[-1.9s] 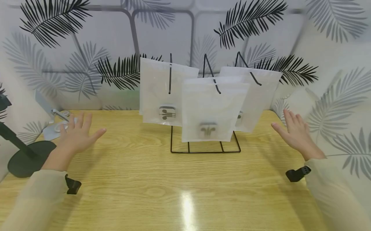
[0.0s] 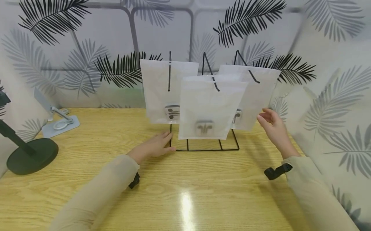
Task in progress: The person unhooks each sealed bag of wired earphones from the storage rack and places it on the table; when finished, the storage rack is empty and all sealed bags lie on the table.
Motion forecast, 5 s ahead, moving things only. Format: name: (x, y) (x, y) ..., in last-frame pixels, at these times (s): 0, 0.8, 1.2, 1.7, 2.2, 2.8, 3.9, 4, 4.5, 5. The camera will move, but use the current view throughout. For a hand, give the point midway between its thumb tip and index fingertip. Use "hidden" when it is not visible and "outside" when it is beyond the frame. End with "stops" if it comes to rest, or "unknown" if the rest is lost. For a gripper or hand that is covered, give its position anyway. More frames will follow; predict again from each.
white sealed bag of dark earphones: (252, 99) (252, 99) (250, 99) (250, 99) (250, 99) (251, 101) (256, 107) (256, 108) (260, 112) (263, 116)
right hand: (255, 112) (254, 112) (251, 115) (249, 114) (250, 114) (253, 114) (261, 120) (262, 121) (266, 125) (270, 128)

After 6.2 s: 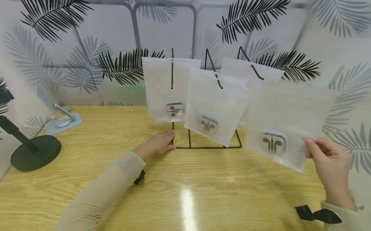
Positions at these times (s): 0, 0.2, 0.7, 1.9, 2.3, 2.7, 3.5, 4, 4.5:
white sealed bag of dark earphones: (287, 124) (297, 128) (310, 137) (281, 121) (273, 124) (270, 128) stops
right hand: (296, 138) (306, 142) (316, 145) (288, 123) (284, 125) (279, 128) (276, 131) stops

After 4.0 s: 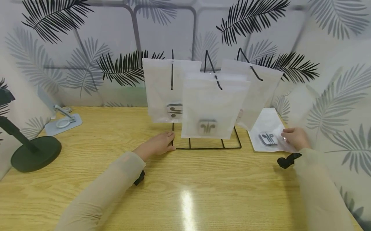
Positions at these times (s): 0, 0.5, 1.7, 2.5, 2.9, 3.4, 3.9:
right hand: (276, 132) (276, 132) (270, 109) (253, 104) (253, 104) (254, 106) (256, 106)

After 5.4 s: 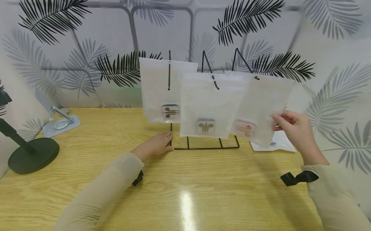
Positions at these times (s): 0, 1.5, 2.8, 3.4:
white sealed bag of pink earphones: (260, 109) (281, 123) (303, 161) (298, 181)
right hand: (266, 117) (293, 131) (319, 161) (310, 170)

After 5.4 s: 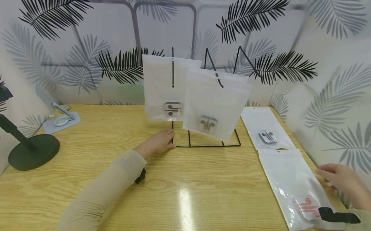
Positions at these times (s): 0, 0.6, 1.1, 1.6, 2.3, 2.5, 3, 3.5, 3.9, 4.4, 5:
white sealed bag of dark earphones: (215, 107) (215, 107) (215, 107) (215, 107) (214, 107) (214, 108) (215, 109) (216, 111) (219, 114) (222, 121) (226, 139)

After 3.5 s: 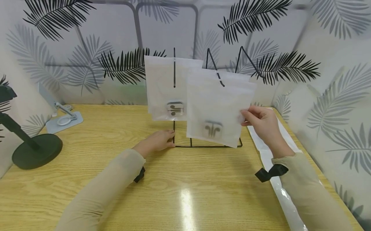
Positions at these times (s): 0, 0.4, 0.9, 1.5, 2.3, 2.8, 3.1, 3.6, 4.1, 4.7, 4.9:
white sealed bag of dark earphones: (218, 112) (221, 114) (223, 121) (228, 139) (236, 177) (240, 184) (243, 187) stops
right hand: (237, 112) (241, 115) (245, 120) (250, 134) (254, 161) (254, 166) (255, 170) (256, 172) (256, 172) (258, 171) (259, 170)

